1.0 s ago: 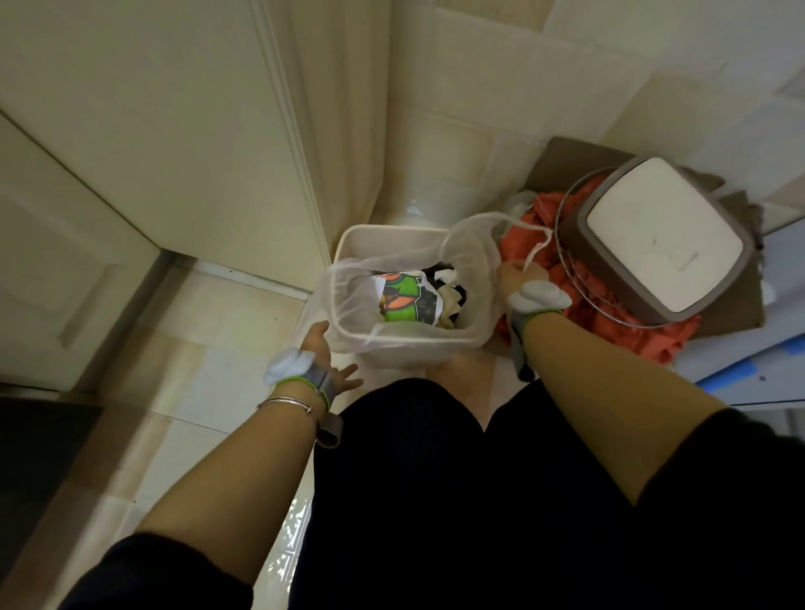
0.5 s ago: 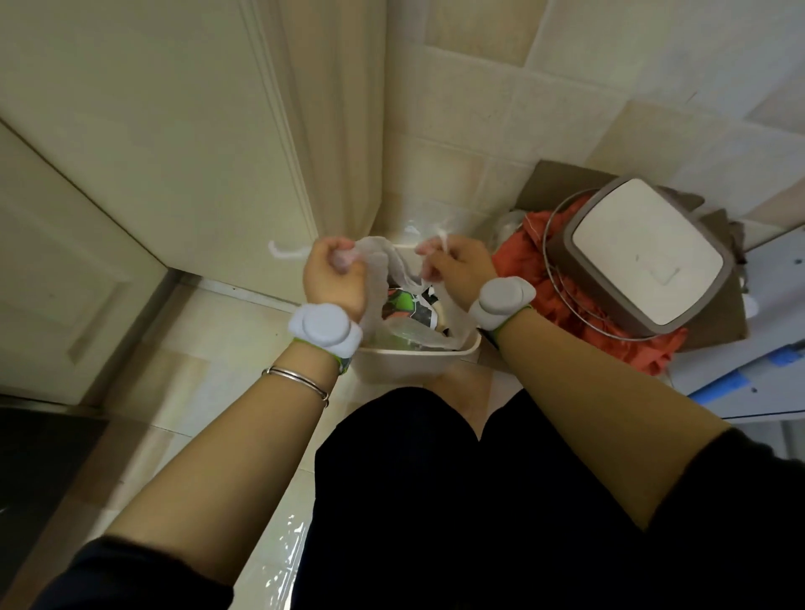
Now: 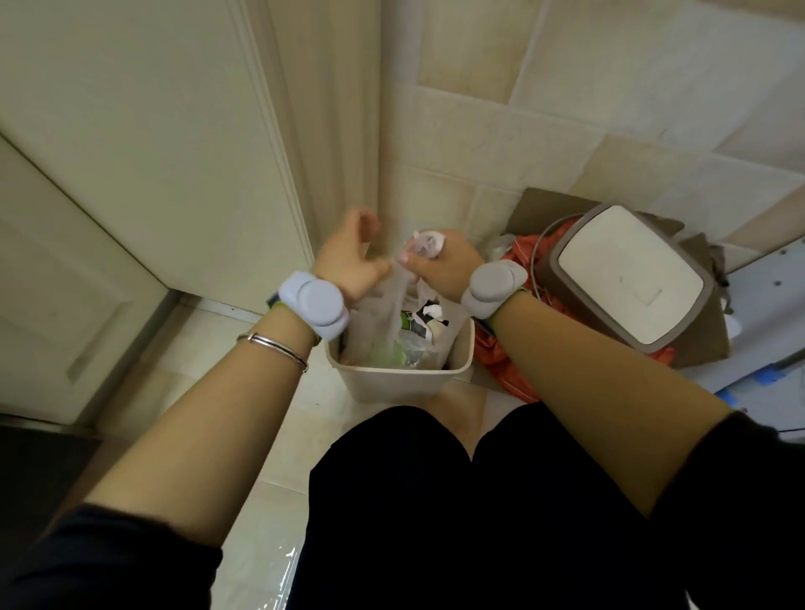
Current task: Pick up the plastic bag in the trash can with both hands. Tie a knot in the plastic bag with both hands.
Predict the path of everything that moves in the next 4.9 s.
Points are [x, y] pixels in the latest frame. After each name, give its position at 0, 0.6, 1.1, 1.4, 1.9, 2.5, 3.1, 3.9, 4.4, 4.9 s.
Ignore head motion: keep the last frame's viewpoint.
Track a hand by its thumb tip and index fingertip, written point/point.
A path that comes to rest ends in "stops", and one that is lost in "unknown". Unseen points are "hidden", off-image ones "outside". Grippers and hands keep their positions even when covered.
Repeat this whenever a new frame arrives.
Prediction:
translucent plastic bag of trash: [400, 321] [404, 334] [403, 323] [400, 329] [395, 330] [404, 329] [391, 328] [392, 327] [415, 327] [416, 328]
left hand: [392, 257]/[388, 221] [451, 332]/[429, 307] [422, 306]/[417, 283] [430, 266]/[435, 289] [403, 294]/[413, 296] [399, 275]/[403, 274] [337, 298]/[332, 301] [388, 240]/[387, 274] [420, 285]/[422, 292] [421, 268]/[416, 281]
right hand: [402, 252]/[407, 261] [376, 256]/[390, 249] [390, 240]/[422, 254] [381, 233]/[397, 231] [409, 305]/[435, 314] [414, 271]/[412, 273] [460, 280]/[471, 287] [401, 270]/[412, 265] [409, 258]/[430, 255] [402, 264]/[402, 217]

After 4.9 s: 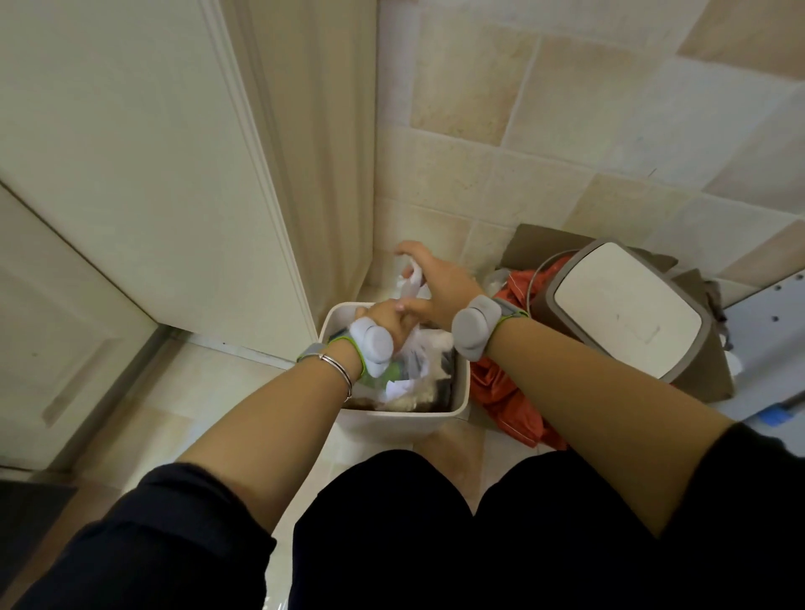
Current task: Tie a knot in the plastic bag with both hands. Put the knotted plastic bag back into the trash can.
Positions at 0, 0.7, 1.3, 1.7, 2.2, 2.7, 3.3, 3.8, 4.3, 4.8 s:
translucent plastic bag of trash: [410, 369] [399, 372] [402, 369] [398, 367] [397, 369] [395, 371] [388, 372] [394, 344] [423, 291] [429, 277]
white plastic trash can: [396, 371] [396, 371] [396, 371] [396, 371] [396, 371] [396, 371] [392, 371] [396, 349] [426, 293] [429, 284]
left hand: [415, 308]/[411, 320] [397, 338]/[402, 341] [402, 312]/[408, 304] [400, 315]/[399, 314] [383, 351]/[384, 342] [374, 356]/[368, 360] [345, 386]/[335, 396] [358, 373]/[370, 369] [379, 307]/[385, 311] [388, 286]/[395, 289]
right hand: [396, 305]/[395, 257] [427, 324]/[414, 316] [420, 326]/[417, 331] [412, 318]/[406, 321] [430, 314]/[416, 308] [455, 333]/[444, 329] [457, 332]/[445, 326] [462, 323]/[449, 319] [490, 288]/[478, 285] [493, 282]/[480, 281]

